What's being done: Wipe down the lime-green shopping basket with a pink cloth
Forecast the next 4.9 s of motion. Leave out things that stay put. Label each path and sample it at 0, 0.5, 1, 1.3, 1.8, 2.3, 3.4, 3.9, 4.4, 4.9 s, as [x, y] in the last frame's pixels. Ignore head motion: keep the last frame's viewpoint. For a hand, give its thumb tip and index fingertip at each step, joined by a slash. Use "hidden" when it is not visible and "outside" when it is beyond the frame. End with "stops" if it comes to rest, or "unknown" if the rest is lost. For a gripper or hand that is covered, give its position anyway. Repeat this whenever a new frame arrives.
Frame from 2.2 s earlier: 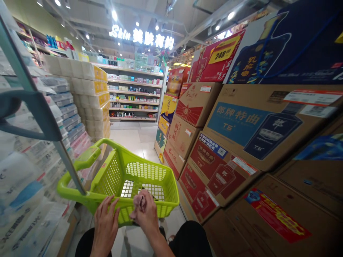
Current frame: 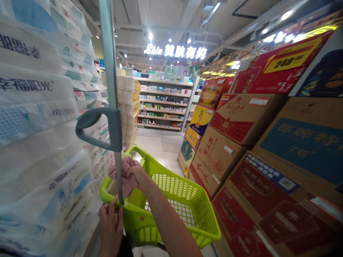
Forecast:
lime-green wheeled shopping basket cart: [161, 198] [159, 198] [161, 197] [163, 196] [165, 195] [167, 195] [174, 194] [174, 194] [175, 194] [173, 194]
pink cloth: [132, 193] [135, 212] [164, 222] [189, 227] [222, 236] [192, 223] [167, 219] [178, 225] [163, 217] [164, 225]
left hand: [120, 210]/[117, 198] [121, 214]/[116, 201] [138, 214]/[140, 207] [146, 213]/[147, 206] [150, 208]/[150, 204] [153, 205]/[151, 202] [162, 211]/[167, 207] [162, 209]/[166, 207] [168, 203]/[164, 208] [163, 202]/[160, 207]

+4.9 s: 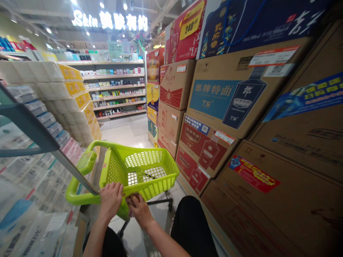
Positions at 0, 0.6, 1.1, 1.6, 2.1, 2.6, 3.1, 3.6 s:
pink cloth: [130, 202] [137, 197] [143, 193] [146, 192] [152, 195] [157, 196] [167, 193] [171, 194]
left hand: [121, 186]/[121, 190] [115, 187]/[114, 190] [128, 189]/[129, 189] [133, 194]/[136, 184] [135, 194]/[136, 184] [142, 193]/[143, 183] stops
right hand: [129, 203]/[126, 201] [137, 201]/[133, 199] [143, 198]/[140, 196] [148, 197]/[143, 194] [155, 195]/[151, 194] [161, 197]/[156, 195] [171, 197]/[167, 190] [171, 195]/[172, 191]

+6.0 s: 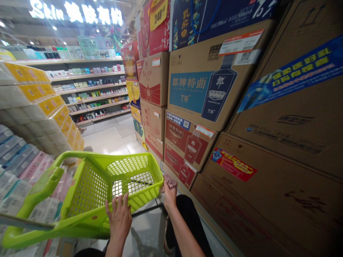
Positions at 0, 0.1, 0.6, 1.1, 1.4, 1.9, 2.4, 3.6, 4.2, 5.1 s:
lime-green wheeled shopping basket cart: [107, 188] [107, 188] [111, 189] [110, 185] [109, 183] [110, 175] [109, 173] [99, 180] [85, 189] [76, 196]
pink cloth: hidden hidden [139, 177] [136, 176] [137, 171] [127, 183] hidden hidden [121, 193] [121, 189]

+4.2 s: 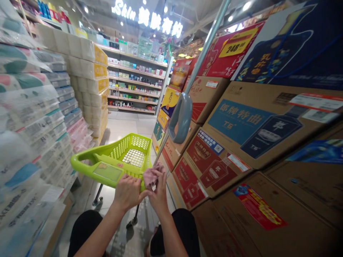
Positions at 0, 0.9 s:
lime-green wheeled shopping basket cart: [122, 160] [114, 162]
right hand: [148, 181]/[152, 172] [149, 172]/[151, 174]

